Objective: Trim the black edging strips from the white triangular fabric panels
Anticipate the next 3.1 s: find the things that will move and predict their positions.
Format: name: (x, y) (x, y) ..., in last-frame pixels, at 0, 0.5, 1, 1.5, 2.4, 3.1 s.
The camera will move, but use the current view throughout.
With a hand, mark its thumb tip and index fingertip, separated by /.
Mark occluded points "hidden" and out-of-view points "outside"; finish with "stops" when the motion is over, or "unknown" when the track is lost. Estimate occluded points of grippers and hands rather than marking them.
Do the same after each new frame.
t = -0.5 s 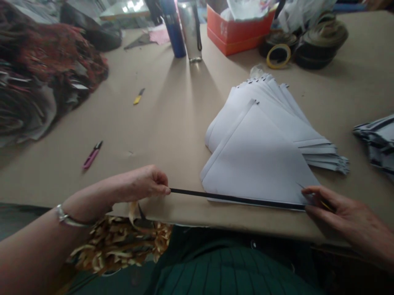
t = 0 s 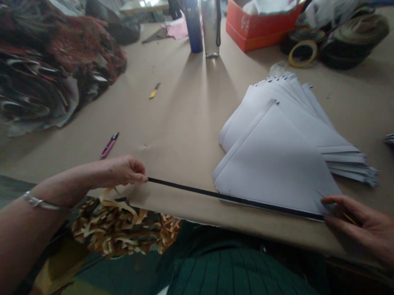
blade knife with yellow handle: (336, 207) (333, 206) (331, 205) (231, 199) (230, 189) (224, 200)
black adhesive edging strip: (231, 198) (225, 197) (224, 196) (179, 187) (184, 204) (213, 194)
left hand: (146, 180)/(139, 186) (131, 178)/(122, 182) (130, 172)/(117, 179) (128, 173)/(116, 180) (156, 170)/(150, 174) (205, 197)/(204, 203)

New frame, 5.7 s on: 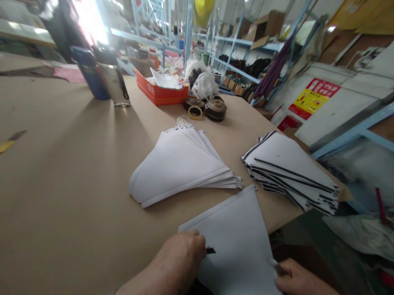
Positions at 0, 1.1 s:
black adhesive edging strip: (210, 251) (218, 233)
left hand: (200, 253)/(199, 266) (213, 245)/(206, 257)

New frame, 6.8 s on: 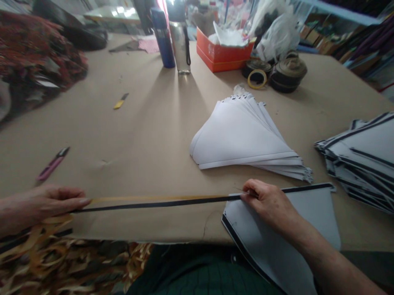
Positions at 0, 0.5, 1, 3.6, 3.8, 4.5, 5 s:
white triangular fabric panel: (280, 234) (280, 234) (280, 234) outside outside stops
white triangular fabric panel: (233, 135) (233, 135) (233, 135) (233, 135) (231, 134) (228, 136) (250, 180)
blade knife with yellow handle: (247, 193) (240, 192) (240, 210) outside (285, 149) (262, 157) (289, 210)
black adhesive edging strip: (163, 204) (168, 205) (225, 199) (207, 179) (206, 183) (196, 207) (231, 205)
right hand: (245, 194)/(245, 197) (236, 192)/(237, 192) (237, 202)/(230, 194) outside (287, 152)/(277, 143) (267, 158)/(263, 159) (292, 215)/(281, 207)

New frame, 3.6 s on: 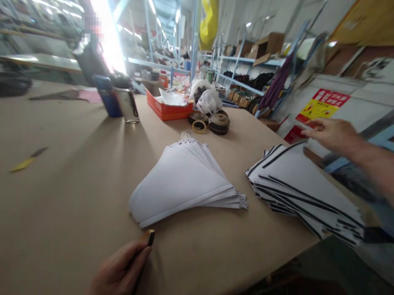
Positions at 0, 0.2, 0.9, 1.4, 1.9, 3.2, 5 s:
white triangular fabric panel: (175, 182) (175, 183) (174, 183) (202, 225) (196, 214) stops
blade knife with yellow handle: (310, 129) (219, 188) (206, 199) (238, 248) (221, 246) (234, 242) (265, 217)
black adhesive edging strip: (148, 244) (146, 252) outside (171, 275) (204, 276) (217, 268) (252, 233)
left hand: (148, 254)/(148, 258) (149, 252)/(149, 262) (142, 255)/(140, 267) (165, 289)/outside (198, 286)/outside (212, 275)/(213, 277) (246, 244)/(248, 252)
right hand: (298, 133)/(301, 130) (221, 191)/(213, 184) (209, 199)/(207, 201) (240, 252)/(232, 246) (212, 266)/(206, 257) (223, 256)/(229, 262) (263, 224)/(264, 231)

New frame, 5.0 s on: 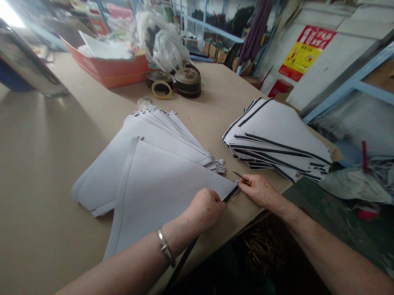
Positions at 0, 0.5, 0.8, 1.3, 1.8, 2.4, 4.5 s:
blade knife with yellow handle: (242, 178) (241, 176) (228, 176) (227, 185) (225, 184) (225, 186) (160, 267)
black adhesive edging strip: (229, 195) (229, 195) (228, 197) (213, 212) (186, 241) (148, 280) outside
right hand: (240, 184)/(242, 190) (238, 182)/(245, 185) (229, 183)/(225, 183) (228, 196)/(215, 185) (223, 199)/(216, 184) (220, 202)/(218, 181) (157, 273)/(161, 278)

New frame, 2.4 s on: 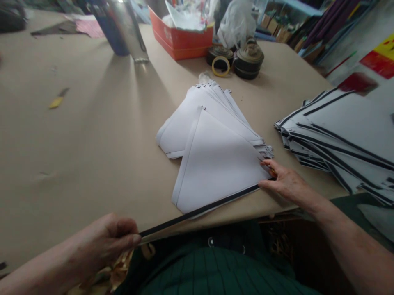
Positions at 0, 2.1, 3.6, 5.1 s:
blade knife with yellow handle: (268, 169) (208, 207) (185, 200) (187, 213)
black adhesive edging strip: (200, 211) (174, 235) (158, 240) (118, 236)
right hand: (260, 181)/(260, 163) (206, 210)/(208, 215) (184, 207)/(186, 201) (188, 221)/(183, 211)

